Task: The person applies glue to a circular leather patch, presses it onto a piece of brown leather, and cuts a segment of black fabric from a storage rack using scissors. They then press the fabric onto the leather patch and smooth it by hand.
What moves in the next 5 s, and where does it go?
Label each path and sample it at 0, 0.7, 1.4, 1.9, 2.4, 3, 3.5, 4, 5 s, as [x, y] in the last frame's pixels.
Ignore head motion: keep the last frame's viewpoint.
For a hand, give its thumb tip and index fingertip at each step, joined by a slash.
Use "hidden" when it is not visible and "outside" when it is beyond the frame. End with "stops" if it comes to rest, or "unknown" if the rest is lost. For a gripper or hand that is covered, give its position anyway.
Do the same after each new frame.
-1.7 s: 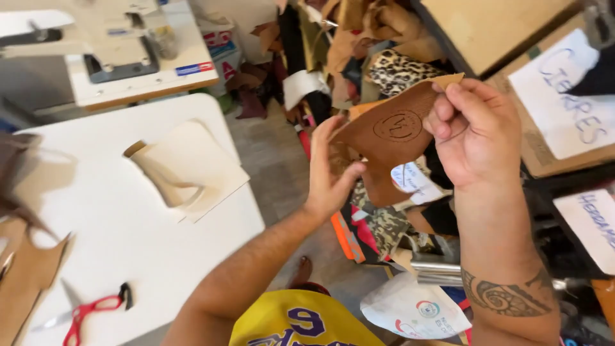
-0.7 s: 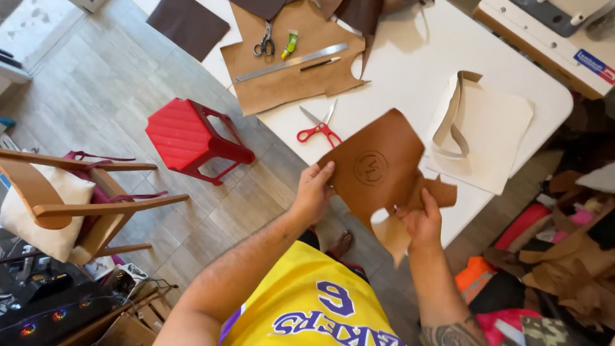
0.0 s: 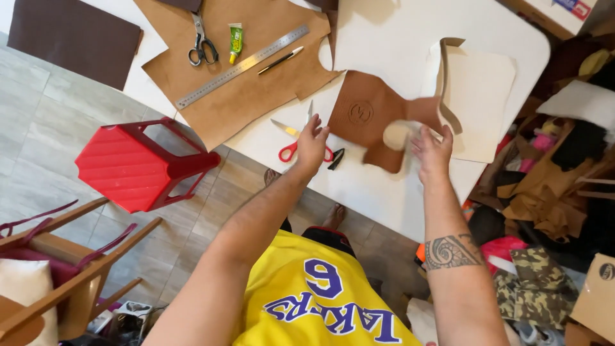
small jar of white cream: hidden hidden hidden hidden outside outside [346, 106] [353, 129] [347, 141]
yellow jar lid: hidden hidden hidden outside outside outside [364, 93] [370, 120] [358, 138]
left hand: [326, 128]/[315, 115] [261, 181]/[262, 176] [213, 137]/[216, 133] [115, 38]/[117, 25] outside [147, 0]/outside [344, 116]/[340, 108] [356, 131]/[364, 110] [346, 147]/[358, 129]
right hand: [425, 124]/[448, 127] [353, 168]/[372, 147] [322, 161]/[326, 144] [251, 130]/[254, 122] [296, 176]/[298, 171] [284, 131]/[287, 122] [345, 118]/[353, 100] [354, 139]/[359, 121] [350, 149]/[347, 131]

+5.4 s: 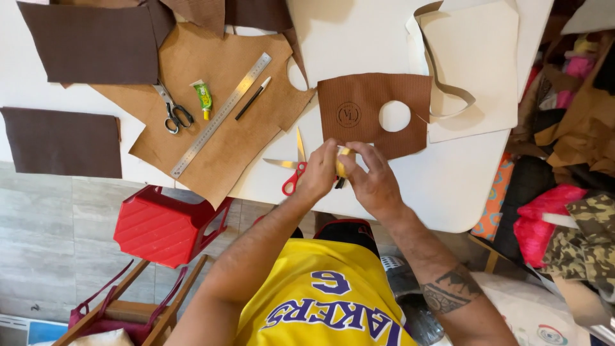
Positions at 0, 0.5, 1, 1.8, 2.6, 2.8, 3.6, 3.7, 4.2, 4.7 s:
small jar of white cream: [336, 161] [333, 142] [325, 137] [305, 137] [305, 137] [318, 136] [307, 151] [309, 148] [325, 154] [324, 155]
yellow jar lid: [343, 162] [365, 149] [382, 149] [379, 144] stops
left hand: [335, 140]/[343, 149] [328, 123]/[337, 137] [317, 119]/[336, 131] [301, 148]/[303, 125] [309, 149]/[303, 120] [324, 152]/[319, 122] [316, 159]/[309, 139] [318, 157]/[311, 137] [332, 163]/[326, 145] [333, 164]/[326, 148]
right hand: [341, 169]/[339, 150] [369, 158]/[362, 144] [370, 166]/[386, 150] [314, 176]/[322, 178] [342, 151]/[350, 154] [345, 142]/[346, 142] [348, 138]/[346, 135] [347, 140]/[346, 137] [358, 142]/[355, 138] [356, 135]/[351, 130]

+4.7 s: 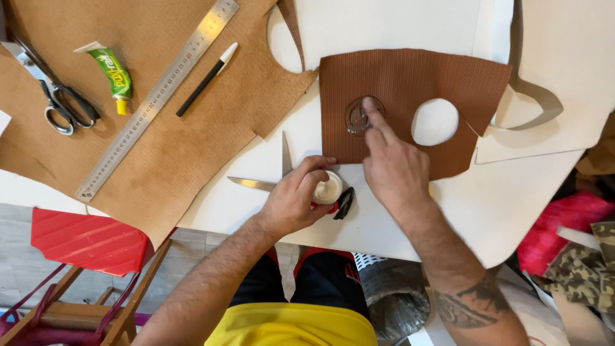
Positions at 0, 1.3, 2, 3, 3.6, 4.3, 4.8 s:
right hand: [375, 158]/[367, 147] [371, 172]/[364, 170] [372, 169]/[369, 165] [382, 155]/[373, 162] [368, 160]/[369, 162] [371, 140]/[366, 134] [371, 150]/[363, 151]

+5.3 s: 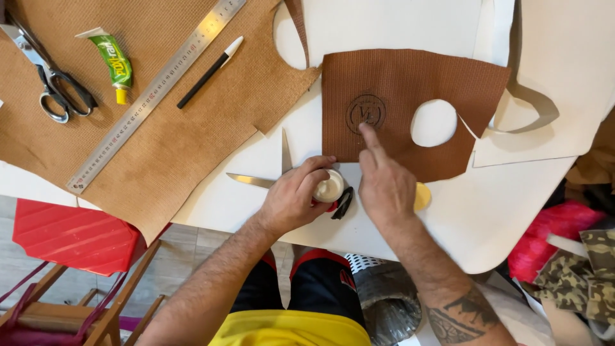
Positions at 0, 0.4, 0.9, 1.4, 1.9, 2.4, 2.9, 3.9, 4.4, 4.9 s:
right hand: [376, 160]/[368, 161] [356, 197]/[354, 182] [340, 223]/[338, 186] [378, 156]/[369, 116] [372, 169]/[369, 124] [370, 160]/[368, 109] [372, 150]/[363, 95] [395, 151]/[381, 127] [393, 168]/[379, 130] [388, 152]/[377, 107]

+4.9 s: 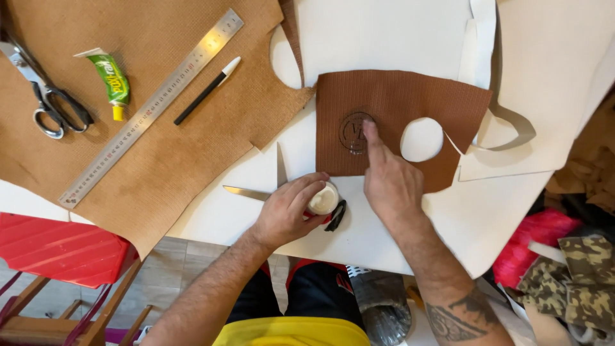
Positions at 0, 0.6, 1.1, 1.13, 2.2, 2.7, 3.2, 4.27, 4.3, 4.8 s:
small jar of white cream: [322, 199] [322, 197] [322, 198] [324, 198] [321, 197] [320, 202] [326, 285] outside outside outside
yellow jar lid: [411, 209] [411, 209] [411, 209] [411, 209] [411, 209] [403, 220] [343, 318] outside outside outside
left hand: [335, 210]/[330, 180] [334, 210]/[330, 181] [334, 209]/[330, 180] [334, 210]/[330, 181] [332, 208]/[326, 179] [336, 215]/[325, 186] [340, 286]/[339, 264] outside outside outside
right hand: [381, 170]/[371, 127] [374, 167]/[363, 120] [364, 167]/[349, 124] [367, 166]/[354, 122] [366, 176]/[363, 133] [381, 222]/[435, 209] [336, 306]/[362, 306] outside outside outside

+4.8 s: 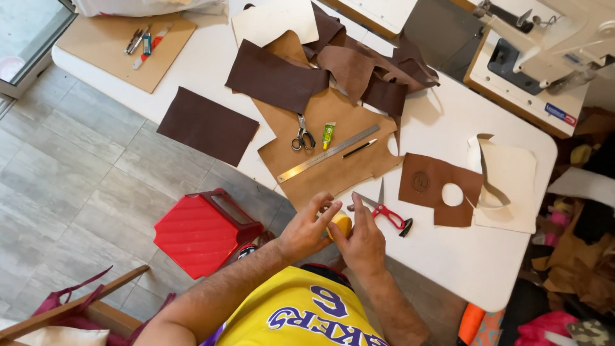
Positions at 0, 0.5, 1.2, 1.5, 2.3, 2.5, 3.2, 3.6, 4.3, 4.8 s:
small jar of white cream: [333, 226] [315, 209] [350, 195] [348, 199] [329, 204] [329, 203] [346, 208] [344, 210] [342, 214] [357, 216]
yellow jar lid: [340, 227] [321, 211] [356, 200] [355, 202] [336, 204] [336, 203] [355, 209] [351, 211] [348, 216] [362, 219]
left hand: [338, 229]/[342, 198] [322, 220]/[329, 190] [348, 211]/[359, 184] [349, 213]/[358, 185] [337, 221]/[334, 196] [335, 217]/[334, 190] [346, 218]/[353, 195] [342, 216]/[350, 197] [342, 214]/[352, 201] [360, 218]/[368, 204]
right hand: [332, 223]/[354, 193] [312, 221]/[325, 183] [345, 207]/[368, 167] [345, 209]/[366, 169] [333, 210]/[349, 179] [331, 214]/[350, 177] [350, 215]/[368, 176] [351, 213]/[368, 178] [353, 205]/[362, 187] [365, 206]/[368, 194]

